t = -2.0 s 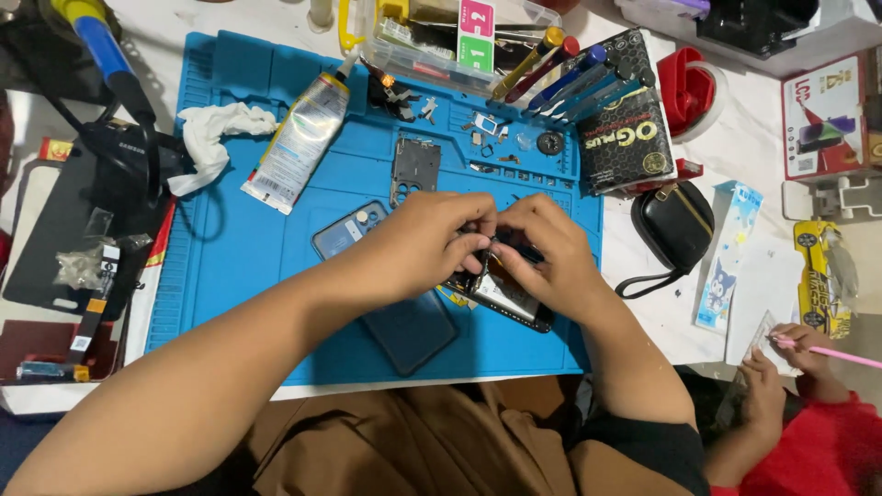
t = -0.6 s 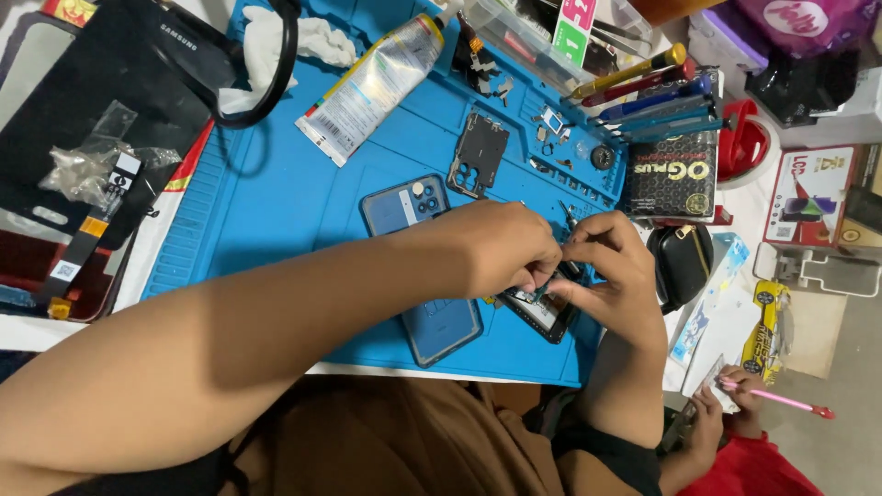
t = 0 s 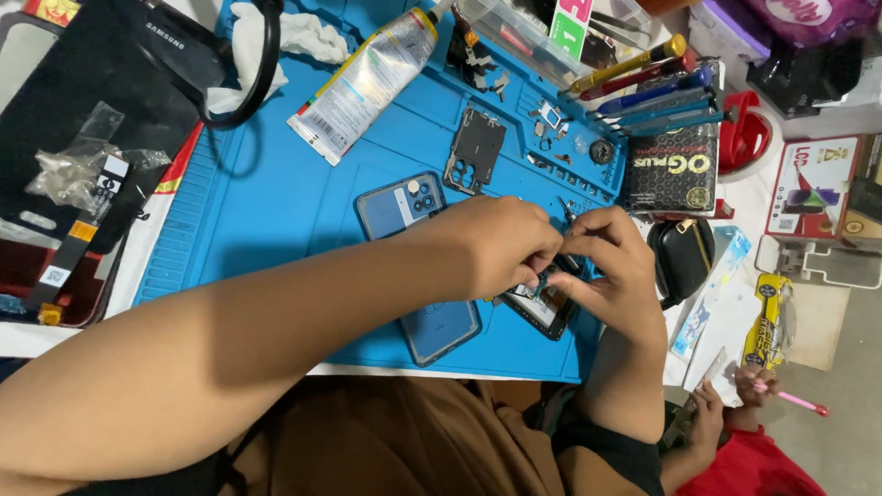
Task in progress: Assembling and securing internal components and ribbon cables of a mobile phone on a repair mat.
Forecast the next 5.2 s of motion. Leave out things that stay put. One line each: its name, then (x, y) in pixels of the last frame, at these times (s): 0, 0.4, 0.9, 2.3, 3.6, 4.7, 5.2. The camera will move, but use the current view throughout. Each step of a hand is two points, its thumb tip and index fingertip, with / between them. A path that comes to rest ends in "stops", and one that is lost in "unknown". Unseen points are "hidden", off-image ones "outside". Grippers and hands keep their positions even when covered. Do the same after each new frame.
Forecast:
left hand: (529, 277)/(518, 280) (525, 261)/(529, 257) (509, 265)/(508, 260) (491, 234)/(517, 246) (527, 276)/(525, 272) (519, 289)/(524, 282) (520, 279)/(524, 278)
right hand: (540, 272)/(555, 248) (531, 268)/(541, 233) (558, 270)/(566, 245) (551, 271)/(553, 249) (540, 285)/(552, 252) (536, 277)/(552, 252) (536, 275)/(551, 254)

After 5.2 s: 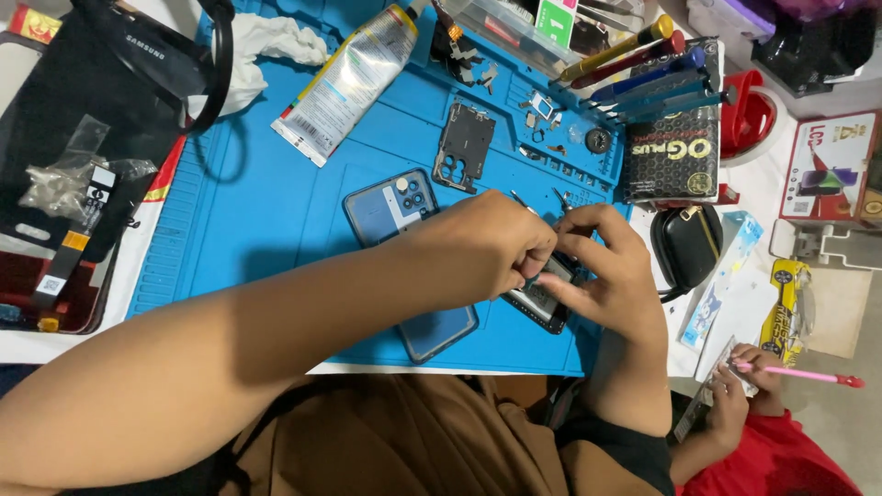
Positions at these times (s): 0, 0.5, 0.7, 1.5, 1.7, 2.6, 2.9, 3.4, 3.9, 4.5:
right hand: (532, 270)/(548, 248) (526, 260)/(546, 242) (526, 260)/(545, 242) (530, 270)/(542, 239) (530, 269)/(543, 238) (529, 262)/(537, 241) (528, 263)/(535, 246) (534, 268)/(528, 261) (534, 266)/(537, 262) (533, 267)/(542, 262)

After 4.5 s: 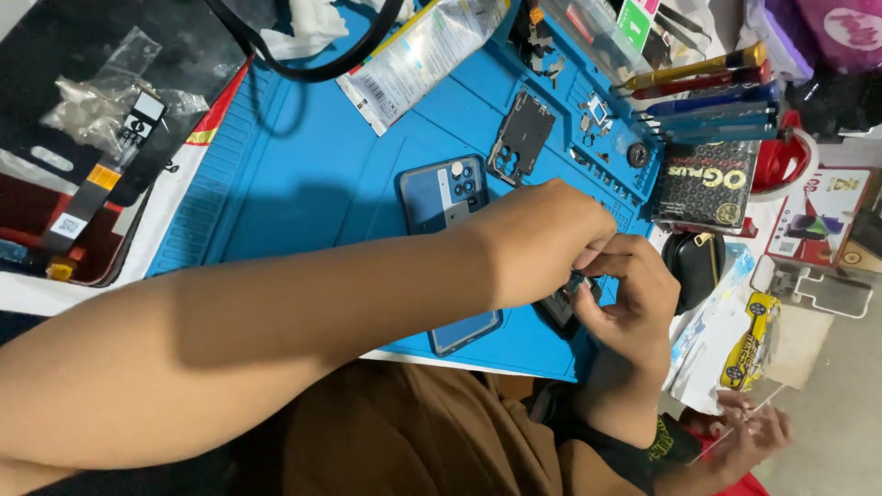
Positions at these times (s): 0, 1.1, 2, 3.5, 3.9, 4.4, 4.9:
left hand: (561, 266)/(565, 278) (563, 270)/(564, 273) (562, 271)/(563, 276) (572, 262)/(563, 274) (572, 271)/(569, 265) (573, 272)/(574, 269) (543, 269)/(565, 275)
right hand: (574, 275)/(583, 271) (575, 277)/(585, 269) (574, 274)/(585, 271) (589, 296)/(593, 289) (590, 289)/(593, 277) (591, 285)/(593, 275) (593, 279)/(595, 276)

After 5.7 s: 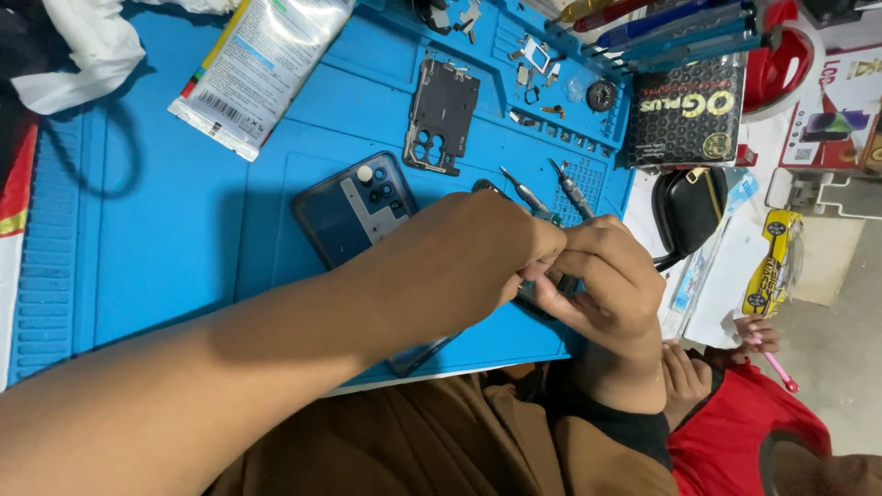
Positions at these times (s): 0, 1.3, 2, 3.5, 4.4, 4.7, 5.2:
phone motherboard: (532, 280) (525, 248) (515, 278) stops
left hand: (496, 283)/(511, 260) (448, 230)/(466, 256) (484, 250)/(493, 266) (471, 258)/(476, 274) (483, 257)/(486, 267) (484, 258)/(485, 271) (495, 259)/(476, 280)
right hand: (536, 271)/(546, 266) (533, 274)/(538, 268) (521, 263)/(522, 261) (509, 285)/(517, 260) (503, 267)/(509, 256) stops

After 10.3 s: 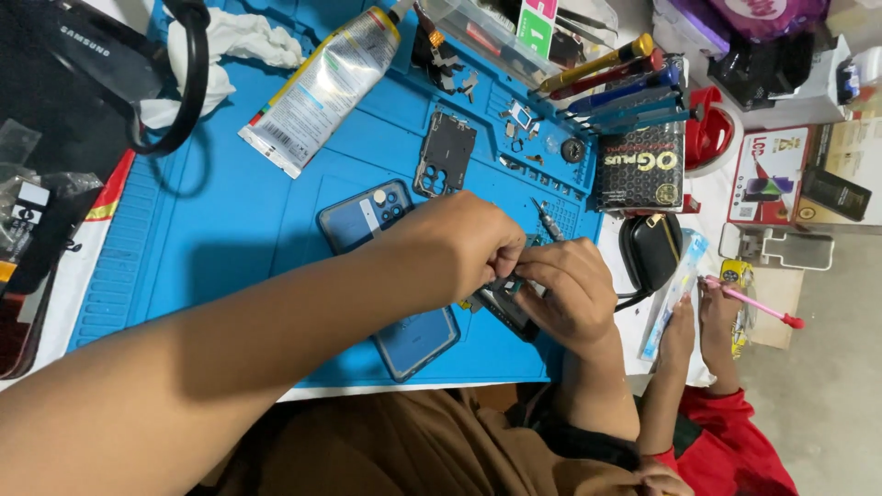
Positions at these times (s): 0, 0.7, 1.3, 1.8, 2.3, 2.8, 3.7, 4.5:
phone motherboard: (509, 282) (512, 286) (509, 286) (506, 274) (490, 250) (497, 252) (508, 251) (509, 253)
left hand: (488, 273)/(495, 277) (470, 281)/(475, 287) (477, 277)/(483, 282) (484, 277)/(487, 278) (474, 223)/(473, 227) (470, 239)/(475, 231) (486, 253)/(506, 219) (489, 252)/(488, 248)
right hand: (514, 274)/(514, 271) (507, 274)/(515, 272) (503, 276)/(513, 270) (505, 269)/(520, 269) (495, 268)/(489, 264) (506, 275)/(510, 267) (544, 244)/(542, 239) (520, 281)/(504, 270)

